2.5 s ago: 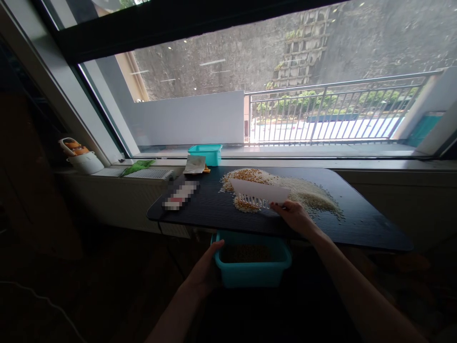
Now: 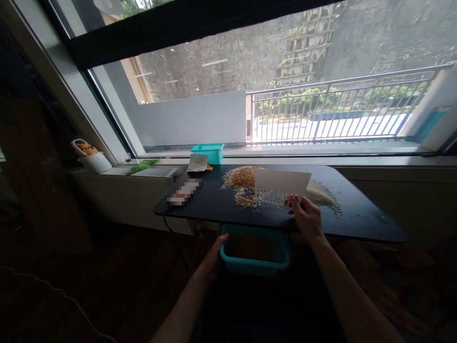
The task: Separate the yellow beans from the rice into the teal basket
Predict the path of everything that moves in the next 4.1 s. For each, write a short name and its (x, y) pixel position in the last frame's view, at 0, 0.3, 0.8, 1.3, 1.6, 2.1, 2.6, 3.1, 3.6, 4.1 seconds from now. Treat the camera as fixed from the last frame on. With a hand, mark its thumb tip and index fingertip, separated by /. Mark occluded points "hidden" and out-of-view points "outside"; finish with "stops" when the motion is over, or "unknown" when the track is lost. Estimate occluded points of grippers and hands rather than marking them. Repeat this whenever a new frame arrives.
white slotted plastic scraper: (281, 187) (276, 187) (273, 188) (273, 189) (274, 189) (264, 195) (281, 187) (277, 187) (271, 188) (273, 189)
right hand: (290, 195)/(287, 200) (286, 196)/(284, 201) (285, 197)/(282, 203) (284, 198)/(281, 203) (285, 198)/(283, 204) (281, 203)/(280, 210) (291, 195)/(287, 200) (285, 197)/(283, 201) (281, 198)/(279, 200) (285, 197)/(282, 202)

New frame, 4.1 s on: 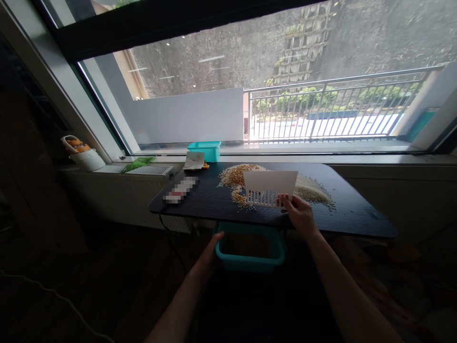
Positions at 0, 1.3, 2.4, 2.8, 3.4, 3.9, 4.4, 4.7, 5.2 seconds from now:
white slotted plastic scraper: (269, 187) (262, 190) (261, 190) (257, 190) (260, 186) (272, 186) (268, 188) (266, 189) (262, 191)
right hand: (281, 195)/(278, 199) (276, 198)/(273, 202) (275, 198)/(272, 202) (270, 199)/(268, 203) (275, 196)/(272, 200) (282, 195)/(280, 199) (280, 195)/(277, 200) (278, 196)/(276, 201) (275, 198)/(273, 201)

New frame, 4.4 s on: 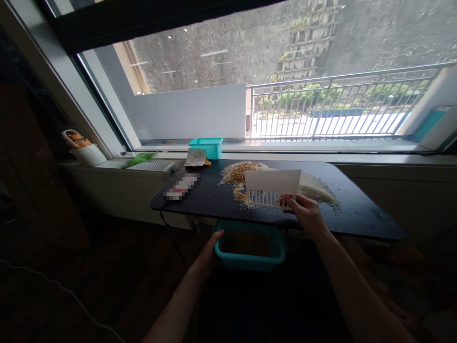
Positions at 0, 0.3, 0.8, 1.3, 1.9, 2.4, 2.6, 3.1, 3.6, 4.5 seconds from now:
white slotted plastic scraper: (271, 187) (270, 187) (265, 190) (262, 194) (256, 196) (268, 182) (264, 184) (264, 186) (262, 189) (259, 191)
right hand: (284, 194)/(281, 198) (282, 195)/(279, 200) (279, 197)/(276, 200) (278, 201)/(275, 206) (272, 202)/(269, 206) (277, 194)/(274, 197) (273, 196)/(270, 199) (274, 199)/(271, 202) stops

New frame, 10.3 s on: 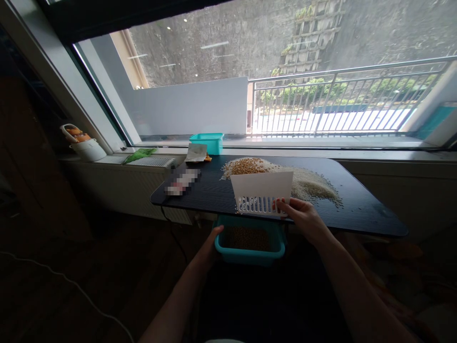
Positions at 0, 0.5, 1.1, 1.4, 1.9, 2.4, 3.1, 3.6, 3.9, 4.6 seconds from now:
white slotted plastic scraper: (261, 192) (261, 193) (257, 194) (275, 191) (266, 200) (266, 191) (259, 200) (267, 184) (261, 186) (255, 185)
right hand: (277, 201)/(273, 203) (276, 201)/(272, 203) (271, 201)/(267, 204) (282, 205)/(279, 206) (270, 218)/(268, 219) (274, 208)/(272, 208) (272, 214)/(268, 216) (275, 197)/(273, 200) (271, 199)/(269, 202) (267, 197)/(266, 201)

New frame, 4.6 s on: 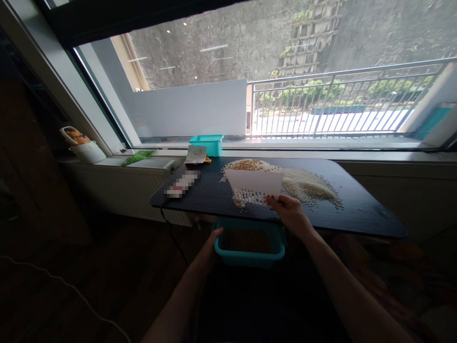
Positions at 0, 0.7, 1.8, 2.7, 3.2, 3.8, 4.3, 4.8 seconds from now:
white slotted plastic scraper: (254, 186) (262, 191) (259, 188) (256, 194) (268, 192) (272, 196) (273, 185) (266, 182)
right hand: (266, 198)/(266, 202) (275, 204)/(272, 206) (270, 200)/(268, 203) (270, 204)/(268, 208) (281, 205)/(278, 209) (277, 214)/(274, 218) (282, 200)/(284, 211) (275, 196)/(277, 204)

